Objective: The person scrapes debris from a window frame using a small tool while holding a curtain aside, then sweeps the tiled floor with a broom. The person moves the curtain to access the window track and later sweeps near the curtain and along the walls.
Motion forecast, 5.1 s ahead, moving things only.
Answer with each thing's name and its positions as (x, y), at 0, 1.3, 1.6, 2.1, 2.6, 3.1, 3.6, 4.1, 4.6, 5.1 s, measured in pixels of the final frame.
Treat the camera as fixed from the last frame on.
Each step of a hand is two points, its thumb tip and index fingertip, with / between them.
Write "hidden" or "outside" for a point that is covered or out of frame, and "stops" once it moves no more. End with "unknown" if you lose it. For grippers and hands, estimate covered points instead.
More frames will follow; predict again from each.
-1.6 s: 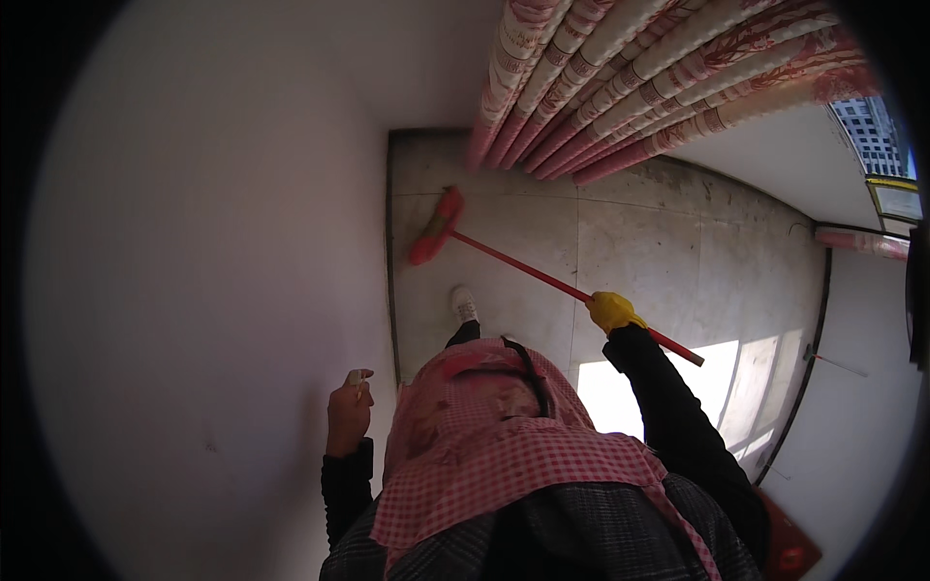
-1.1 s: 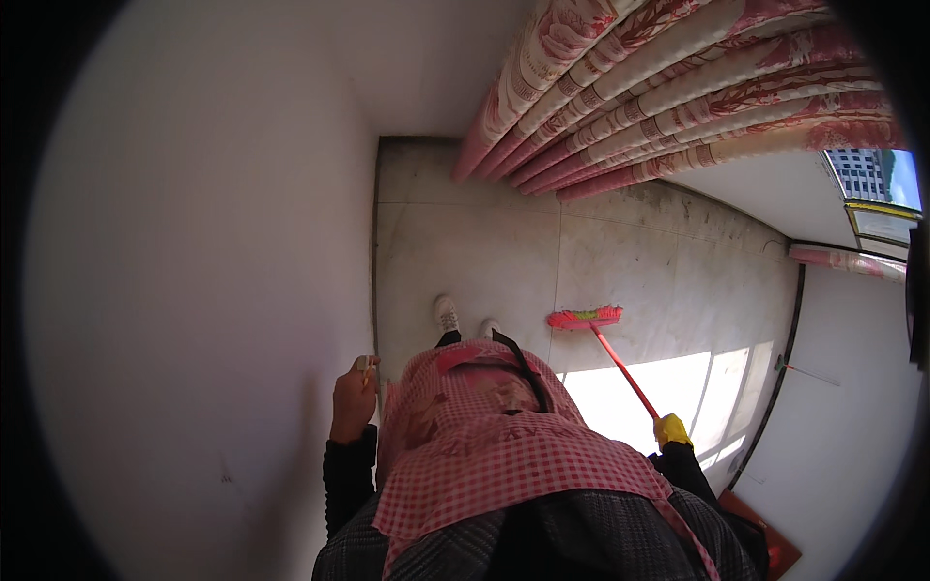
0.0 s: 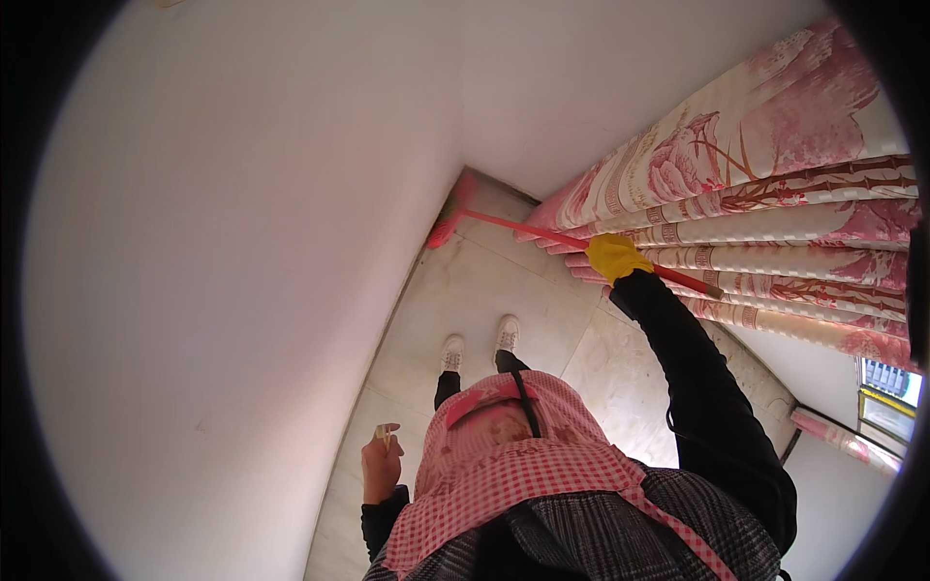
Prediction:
red long-handled broom: (545, 234) (604, 384) (590, 475) (549, 391) (541, 530) (572, 460) (607, 366) (623, 428) (591, 514) (624, 406)
pink floral curtain: (741, 211) (741, 211) (741, 211) (741, 211) (741, 211) (741, 211) (741, 211) (741, 211) (745, 176) (587, 128)
small pale yellow scraping tool: (384, 434) (372, 400) (373, 373) (380, 383) (488, 428) (505, 443) (506, 404) (645, 380) (746, 384) (631, 217)
left hand: (391, 438)/(397, 430) (382, 401)/(388, 397) (381, 379)/(389, 375) (392, 394)/(397, 391) (486, 437)/(489, 432) (509, 450)/(506, 446) (510, 412)/(507, 404) (641, 381)/(647, 377) (744, 362)/(761, 364) (623, 210)/(628, 192)
right hand: (584, 252)/(588, 255) (623, 457)/(623, 464) (586, 531)/(582, 539) (552, 437)/(551, 440) (526, 576)/outside (562, 527)/(553, 529) (609, 404)/(609, 406) (607, 495)/(602, 499) (574, 568)/(569, 574) (634, 461)/(634, 464)

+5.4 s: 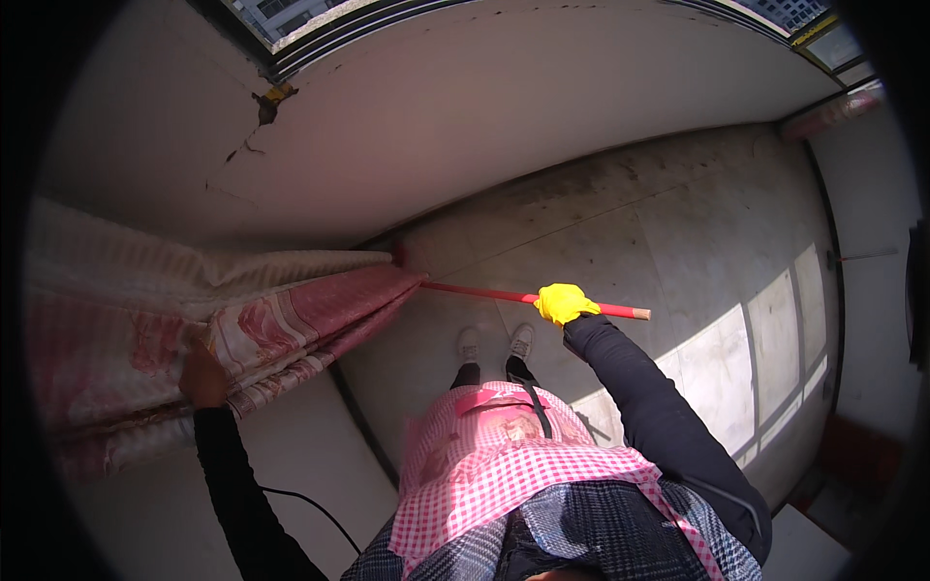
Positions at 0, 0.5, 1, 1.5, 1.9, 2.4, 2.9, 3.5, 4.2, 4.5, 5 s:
red long-handled broom: (501, 295) (578, 285) (429, 303) (551, 313) (442, 279) (556, 213) (406, 253) (412, 247) (649, 249) (585, 284) (690, 394)
pink floral curtain: (203, 327) (182, 365) (169, 342) (174, 345) (165, 332) (164, 284) (124, 250) (418, 41) stops
small pale yellow scraping tool: (205, 336) (198, 365) (233, 330) (183, 323) (164, 357) (155, 333) (172, 300) (405, 261) (668, 325) (582, 328) (675, 459)
left hand: (205, 357)/(195, 334) (194, 387)/(176, 362) (220, 343)/(217, 324) (180, 336)/(177, 333) (164, 372)/(163, 369) (152, 348)/(149, 342) (163, 314)/(162, 302) (401, 282)/(416, 260) (648, 327)/(663, 323) (579, 340)/(589, 340) (654, 449)/(665, 455)
right hand: (541, 304)/(550, 305) (644, 342)/(653, 342) (470, 308)/(482, 308) (613, 380)/(622, 382) (514, 292)/(524, 287) (620, 266)/(630, 272) (470, 266)/(479, 262) (451, 216)/(435, 234) (797, 346)/(775, 372) (717, 384)/(695, 405) (761, 527)/(739, 544)

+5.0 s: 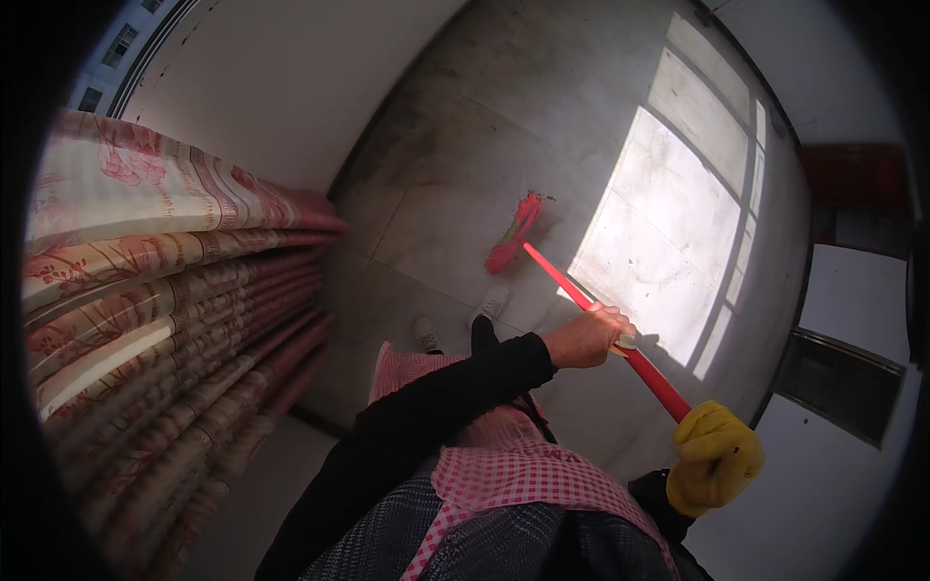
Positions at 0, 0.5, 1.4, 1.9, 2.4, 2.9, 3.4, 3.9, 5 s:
red long-handled broom: (577, 296) (543, 302) (707, 351) (694, 367) (678, 369) (678, 370) (663, 361) (639, 346) (692, 382)
small pale yellow scraping tool: (625, 340) (565, 337) (595, 380) (580, 402) (561, 380) (542, 359) (524, 339) hidden (520, 351)
left hand: (599, 342)/(610, 343) (557, 341)/(563, 336) (581, 396)/(585, 389) (568, 405)/(564, 400) (563, 401)/(568, 399) (559, 379)/(550, 377) (568, 376)/(562, 369) (571, 373)/(566, 365) (562, 390)/(561, 385)
right hand: (706, 419)/(685, 445) (647, 380)/(639, 394) (758, 363)/(735, 371) (739, 375)/(724, 381) (726, 371)/(707, 379) (721, 357)/(702, 365) (720, 351)/(703, 355) (685, 349)/(695, 334) (711, 372)/(698, 369)

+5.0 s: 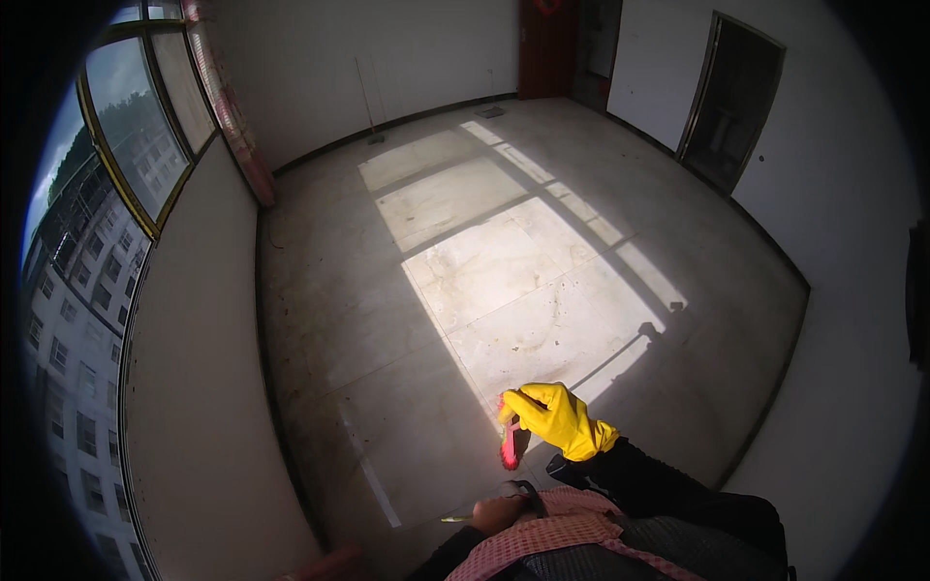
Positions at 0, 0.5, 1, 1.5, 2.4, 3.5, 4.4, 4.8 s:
red long-handled broom: (509, 428) (527, 442) (530, 439) (530, 442) (534, 444) (543, 446) (497, 437) (438, 444)
left hand: (521, 507)/(523, 503) (522, 511)/(518, 505) (516, 522)/(516, 515) (515, 508)/(518, 502) (529, 493)/(525, 492) (506, 508)/(494, 511) (556, 575)/(565, 555) (377, 490)/(366, 460)
right hand: (511, 401)/(505, 413) (501, 402)/(499, 421) (505, 395)/(502, 413) (504, 393)/(499, 411) (511, 395)/(504, 413) (516, 397)/(513, 417) (544, 379)/(536, 397) (507, 367)/(508, 397)

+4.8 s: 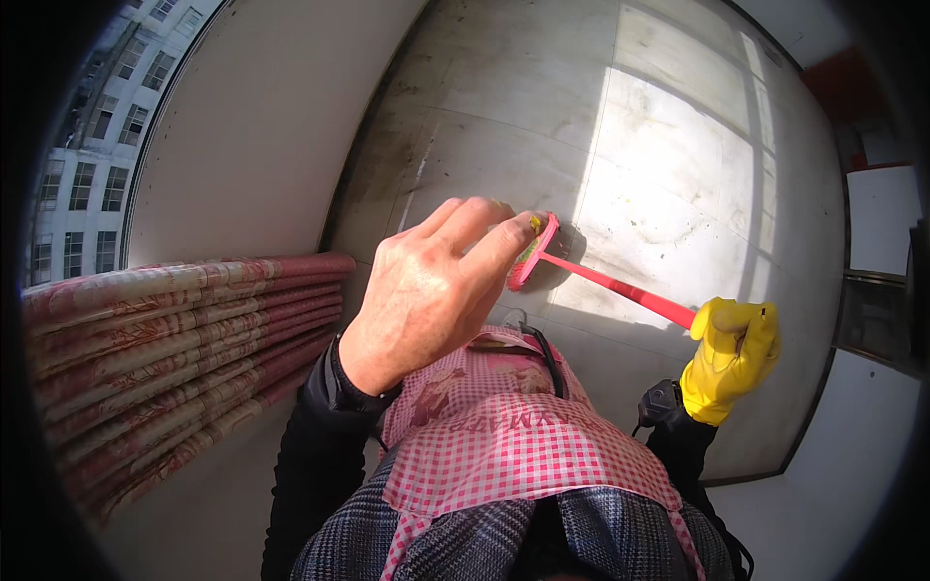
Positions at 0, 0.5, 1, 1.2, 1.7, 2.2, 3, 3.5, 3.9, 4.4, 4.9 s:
red long-handled broom: (606, 282) (366, 184) (359, 147) (407, 97) (376, 121) (436, 86) (314, 167) (375, 97) (429, 141) (423, 195) (371, 191)
pink floral curtain: (167, 363) (167, 363) (167, 363) (167, 363) (167, 363) (167, 363) (167, 363) (167, 363) (155, 387) (215, 444) (237, 488)
left hand: (502, 277)/(537, 236) (433, 205)/(417, 212) (405, 169)/(397, 176) (457, 131)/(445, 139) (440, 162)/(427, 168) (507, 136)/(484, 141) (363, 176)/(359, 187) (436, 119)/(425, 109) (244, 280)/(231, 279) (262, 409)/(248, 411) (279, 457)/(275, 461)
right hand: (756, 306)/(719, 322) (410, 132)/(411, 172) (371, 97)/(374, 115) (390, 83)/(389, 86) (420, 81)/(411, 97) (368, 81)/(369, 81) (342, 95)/(349, 106) (429, 10)/(430, 27) (539, 76)/(541, 72) (447, 189)/(457, 182) (387, 180)/(399, 173)

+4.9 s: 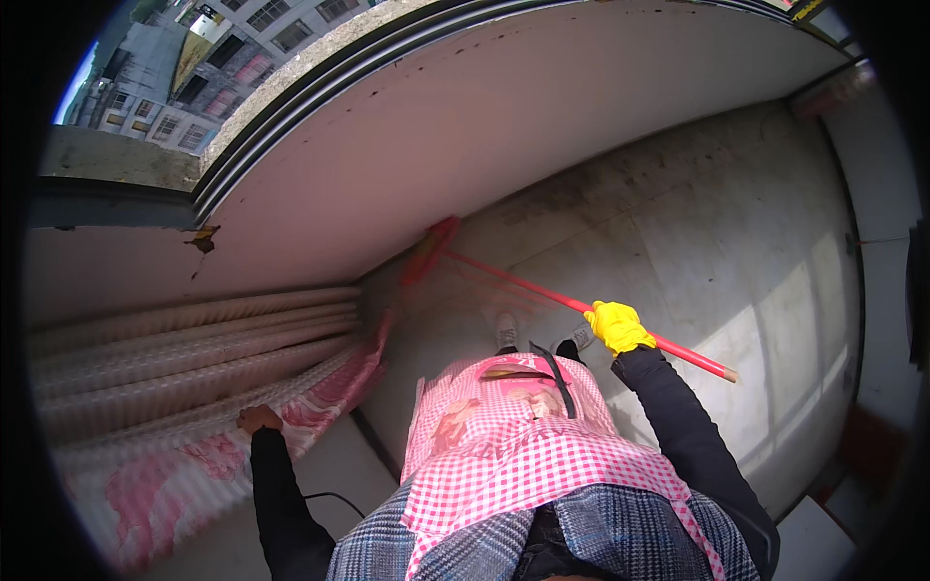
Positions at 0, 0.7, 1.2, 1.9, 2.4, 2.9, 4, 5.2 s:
red long-handled broom: (564, 301) (599, 304) (701, 264) (671, 269) (757, 394) (675, 324) (674, 307) (677, 271)
pink floral curtain: (203, 407) (234, 390) (305, 290) (331, 265) (433, 255) (476, 250) (398, 250) (398, 250)
left hand: (272, 418)/(262, 414) (329, 319)/(318, 309) (405, 320)/(395, 305) (430, 353)/(416, 338) (487, 316)/(476, 302) (508, 282)/(499, 267) (650, 292)/(645, 284) (657, 226)/(652, 246)
right hand: (588, 315)/(599, 315) (626, 321)/(635, 320) (717, 295)/(721, 303) (690, 285)/(691, 288) (764, 412)/(764, 420) (689, 362)/(689, 366) (706, 338)/(704, 337) (755, 383)/(756, 387)

